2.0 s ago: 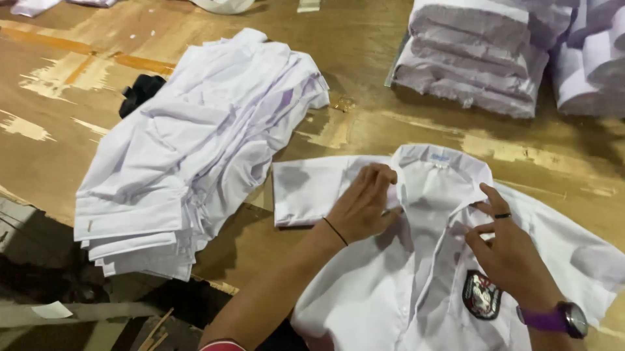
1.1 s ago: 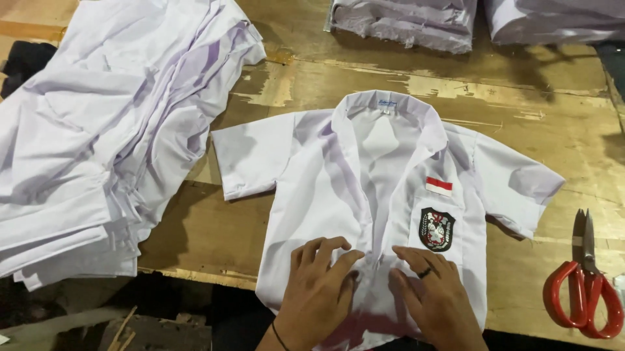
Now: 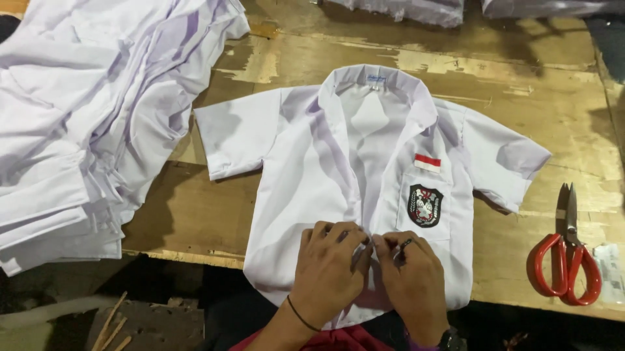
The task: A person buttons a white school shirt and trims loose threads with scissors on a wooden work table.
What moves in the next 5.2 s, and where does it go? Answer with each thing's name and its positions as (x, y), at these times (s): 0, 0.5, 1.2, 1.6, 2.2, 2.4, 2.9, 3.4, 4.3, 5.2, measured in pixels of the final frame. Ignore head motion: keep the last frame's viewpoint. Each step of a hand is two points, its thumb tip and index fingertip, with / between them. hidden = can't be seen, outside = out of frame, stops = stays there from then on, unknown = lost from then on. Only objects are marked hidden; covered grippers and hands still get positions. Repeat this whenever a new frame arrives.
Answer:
left hand: (366, 251)/(364, 241) (346, 239)/(356, 233) (358, 241)/(364, 222) (357, 242)/(363, 226) (359, 244)/(360, 230) (361, 244)/(359, 231) (365, 247)/(364, 233) (354, 241)/(365, 229) (357, 238)/(361, 239) (347, 234)/(355, 224)
right hand: (377, 241)/(381, 244) (373, 237)/(373, 241) (373, 242)/(373, 244) (370, 239)/(371, 245) (372, 240)/(369, 243) (370, 238)/(367, 242) (377, 246)/(367, 239) (367, 249)/(369, 242) (376, 247)/(376, 235) (370, 244)/(378, 235)

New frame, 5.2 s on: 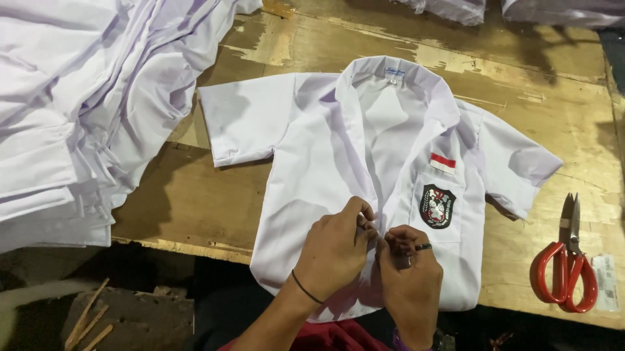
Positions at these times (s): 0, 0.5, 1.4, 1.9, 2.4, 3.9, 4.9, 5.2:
left hand: (359, 232)/(369, 222) (359, 233)/(368, 225) (367, 242)/(371, 232) (366, 239)/(370, 228) (357, 236)/(373, 215) (367, 235)/(371, 217) (376, 238)/(380, 228) (370, 235)/(375, 227)

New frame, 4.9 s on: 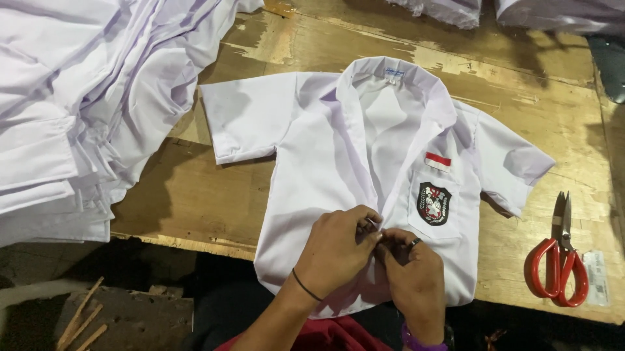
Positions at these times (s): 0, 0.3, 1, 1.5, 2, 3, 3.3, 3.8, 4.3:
left hand: (377, 233)/(380, 223) (370, 231)/(375, 223) (371, 234)/(371, 215) (367, 237)/(370, 207) (367, 240)/(369, 201) (371, 240)/(364, 208) (366, 238)/(367, 210) (376, 238)/(375, 235) (371, 239)/(371, 244)

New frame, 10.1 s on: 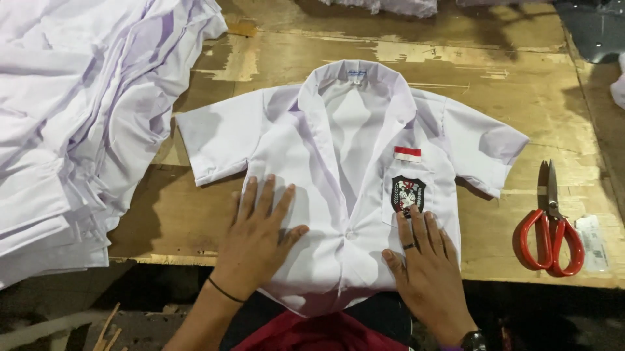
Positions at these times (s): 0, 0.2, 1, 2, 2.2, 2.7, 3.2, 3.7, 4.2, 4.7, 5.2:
white short-sleeved school shirt with badge: (350, 185) (350, 188) (355, 188) (351, 182) (354, 184) (351, 183) (346, 187) (347, 189) (346, 190) (349, 197) (340, 199)
left hand: (305, 228)/(291, 186) (252, 178)/(245, 139) (243, 97)/(234, 102) (278, 86)/(271, 88) (272, 82)/(272, 89) (312, 172)/(313, 158) (291, 159)/(291, 164) (215, 283)/(201, 281) (270, 294)/(264, 287) (262, 312)/(261, 295) (283, 259)/(292, 245)
right hand: (387, 255)/(399, 215) (428, 241)/(428, 209) (308, 113)/(334, 112) (375, 100)/(384, 80) (445, 105)/(453, 92) (436, 201)/(452, 178) (445, 203)/(450, 189) (475, 213)/(466, 208) (415, 287)/(412, 288) (414, 309)/(437, 294) (410, 270)/(414, 262)

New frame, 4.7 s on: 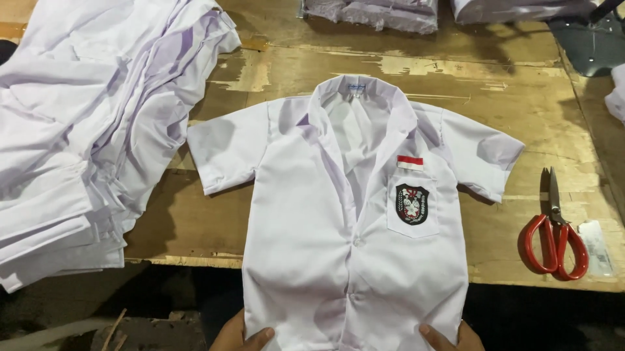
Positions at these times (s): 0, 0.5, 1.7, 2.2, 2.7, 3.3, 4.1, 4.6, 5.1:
white short-sleeved school shirt with badge: (356, 205) (352, 203) (343, 188) stops
left hand: (271, 318)/(269, 302) (297, 261)/(306, 247) (348, 196)/(352, 194) (349, 195)/(354, 194) (349, 196)/(353, 196) (346, 201)/(351, 199) (349, 198)/(350, 193) stops
right hand: (422, 317)/(444, 303) (419, 275)/(423, 267) (365, 203)/(369, 204) (367, 208)/(367, 202) (376, 210)/(371, 200) (366, 206)/(364, 201) (366, 210)/(368, 206) (371, 209)/(370, 201) (360, 209)/(363, 205)

